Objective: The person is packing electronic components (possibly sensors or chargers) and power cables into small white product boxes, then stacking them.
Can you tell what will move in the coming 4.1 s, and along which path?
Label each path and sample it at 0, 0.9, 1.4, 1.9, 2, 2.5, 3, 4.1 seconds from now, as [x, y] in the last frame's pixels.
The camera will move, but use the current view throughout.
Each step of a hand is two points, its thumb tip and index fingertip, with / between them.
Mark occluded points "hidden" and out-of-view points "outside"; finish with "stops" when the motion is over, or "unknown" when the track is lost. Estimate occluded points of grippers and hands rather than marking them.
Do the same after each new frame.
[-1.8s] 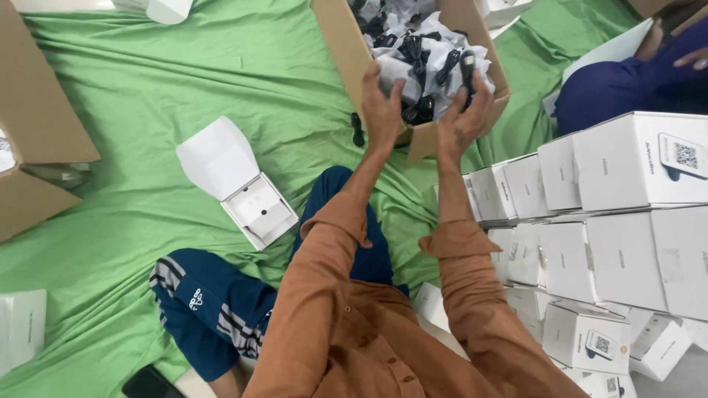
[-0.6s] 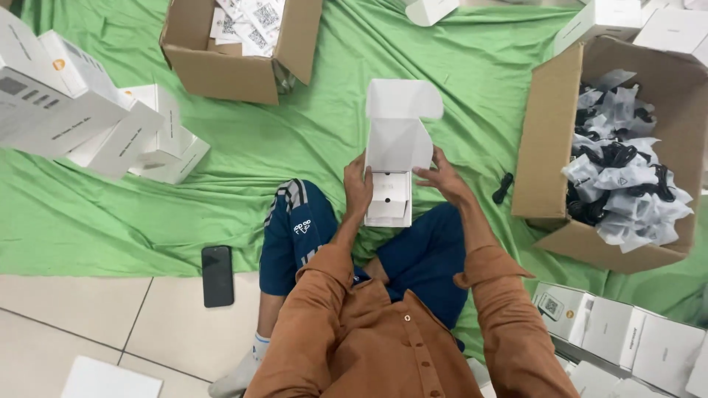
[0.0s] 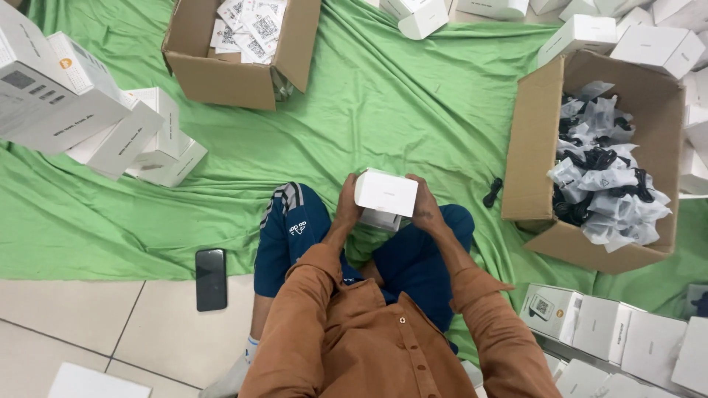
white product box: [385, 199] [383, 203] [377, 211] [381, 203] [386, 190] [393, 180] [396, 180] [391, 183]
left hand: [370, 189]/[366, 175] [362, 198]/[369, 179] [365, 201]/[357, 186] [366, 184]/[358, 187] [359, 184]/[363, 185] [369, 188]/[369, 166] [374, 179]/[374, 155] [373, 195]/[371, 167]
right hand: [403, 202]/[408, 177] [398, 210]/[410, 182] [405, 249]/[397, 193] [386, 249]/[395, 194] [391, 232]/[404, 187] [406, 207]/[412, 171] [410, 193]/[412, 169] [393, 210]/[407, 166]

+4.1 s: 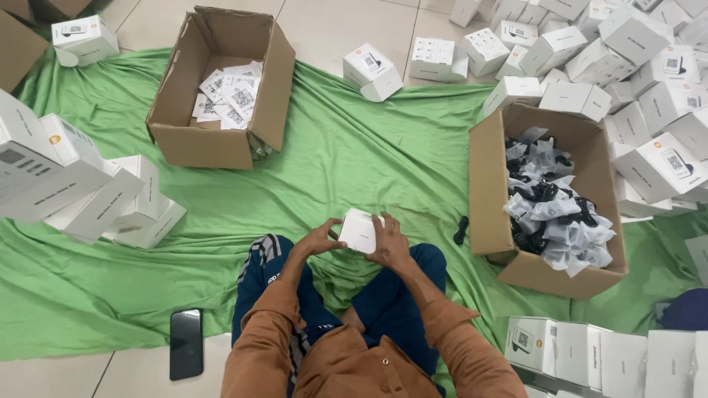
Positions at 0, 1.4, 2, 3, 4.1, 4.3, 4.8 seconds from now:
white product box: [361, 231] outside outside hidden hidden hidden hidden
white product box: [20, 149] hidden hidden [50, 147] [400, 234] [410, 231] [381, 244]
left hand: [346, 244]/[341, 219] outside outside [31, 136]/[27, 148] [403, 268]/[373, 226] [399, 254]/[357, 226] [360, 251]/[359, 253]
right hand: [366, 257]/[373, 214] outside outside [409, 256]/[436, 211] [413, 242]/[405, 223] [421, 239]/[407, 232] [397, 246]/[388, 240]

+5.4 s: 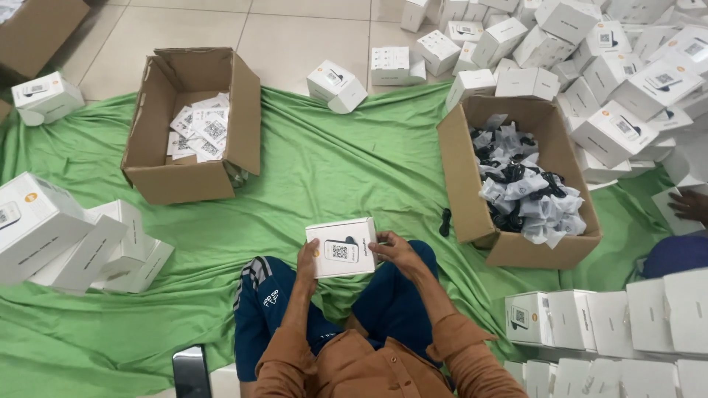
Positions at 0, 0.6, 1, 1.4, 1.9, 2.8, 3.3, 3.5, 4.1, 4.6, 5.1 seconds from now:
white product box: [342, 248] [359, 242] [342, 232] [345, 240] [349, 234] [347, 227] [346, 229] [354, 229] stops
wrapped charger with black cable: hidden hidden hidden hidden hidden [345, 246] [344, 240] [345, 227] [430, 266] [430, 265] [425, 264]
left hand: [314, 239]/[323, 236] [324, 220]/[323, 215] [326, 233]/[318, 224] [322, 215]/[312, 216] [359, 254]/[348, 228] [350, 266]/[352, 258] [348, 260]/[353, 249] [354, 250]/[354, 247] [357, 230]/[355, 212] [353, 245]/[342, 231] [355, 246]/[334, 231]
right hand: [370, 244]/[371, 236] [381, 246]/[379, 241] [346, 224]/[331, 230] [361, 264]/[360, 253] [365, 244]/[357, 231] [351, 242]/[355, 242] [351, 244]/[351, 234] [348, 232]/[353, 219] [430, 259]/[443, 262] [431, 259]/[443, 261] [424, 258]/[436, 260]

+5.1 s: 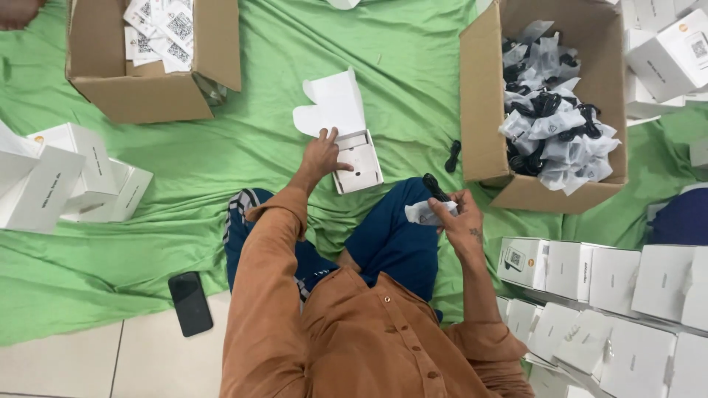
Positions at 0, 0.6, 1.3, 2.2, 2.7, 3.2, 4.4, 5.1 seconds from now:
white product box: [353, 149] [347, 154] [367, 152] [367, 152] [381, 146] [380, 145] [373, 167] [367, 177]
wrapped charger with black cable: [431, 206] [429, 208] [480, 175] hidden hidden hidden hidden hidden
coiled black cable: [452, 156] [452, 156] [452, 156] [466, 154] [452, 169] [602, 122] hidden hidden
left hand: [352, 171]/[330, 152] [342, 164]/[330, 150] [472, 185]/[468, 184] [419, 170]/[422, 148] [399, 155]/[399, 141] [508, 136]/[518, 103] [352, 158]/[342, 161] [361, 189]/[349, 163]
right hand: [431, 199]/[445, 201] [430, 202]/[443, 202] [501, 169]/[504, 175] [456, 168]/[464, 152] [459, 176]/[467, 175] [616, 126]/[618, 113] [390, 166]/[388, 141] [383, 201]/[381, 160]

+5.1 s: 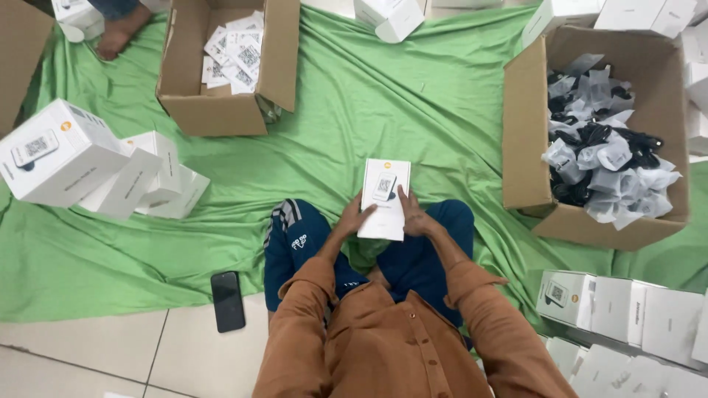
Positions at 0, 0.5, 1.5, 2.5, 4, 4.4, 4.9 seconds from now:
white product box: [384, 199] [382, 192] [378, 186] [556, 197] hidden hidden hidden
white product box: [61, 153] [61, 153] [61, 153] hidden hidden [61, 195] [371, 186]
left hand: [380, 211]/[370, 187] [364, 193]/[359, 181] [356, 180]/[357, 176] [475, 196]/[487, 144] [190, 167]/[173, 166] [30, 204]/[12, 196] [358, 215]/[336, 203]
right hand: [402, 225]/[401, 185] [401, 213]/[403, 181] [396, 207]/[403, 176] [517, 224]/[551, 190] [319, 210]/[320, 170] [111, 174]/[124, 143] [390, 176]/[394, 166]

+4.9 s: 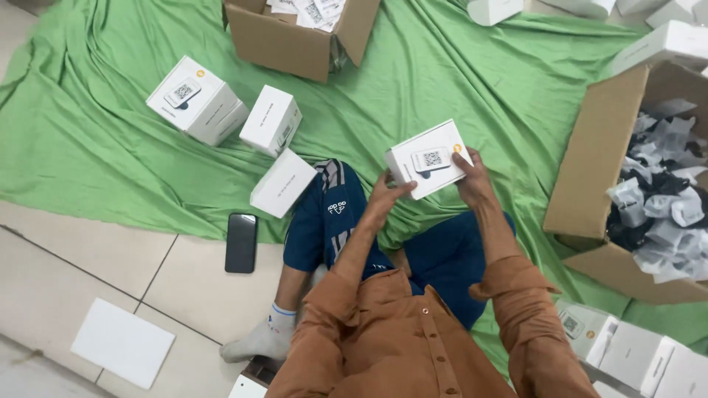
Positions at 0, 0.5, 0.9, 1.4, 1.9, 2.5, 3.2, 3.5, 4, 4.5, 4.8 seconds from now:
white product box: [429, 159] [434, 185] [433, 189] [449, 203] [440, 190] [439, 203] [437, 180] [434, 181] [434, 185] [454, 188] [459, 183]
wrapped charger with black cable: hidden hidden hidden hidden hidden hidden [416, 187] [420, 189] [418, 190] [510, 183] [523, 195]
left hand: [413, 185]/[387, 167] [435, 205]/[422, 208] [416, 204]/[413, 199] [423, 240]/[438, 219] [435, 203]/[442, 186] [426, 214]/[435, 189] [424, 203]/[424, 196] [426, 204]/[426, 189] [425, 204]/[425, 189] [445, 207]/[440, 199] [455, 190]/[454, 182]
right hand: [454, 155]/[458, 145] [469, 163]/[455, 163] [461, 175]/[466, 166] [447, 240]/[455, 203] [495, 173]/[512, 162] [453, 217]/[461, 204] [426, 189]/[436, 177] [419, 195]/[426, 183] [430, 196]/[434, 193] [495, 191]/[508, 186] [505, 201]/[519, 194]

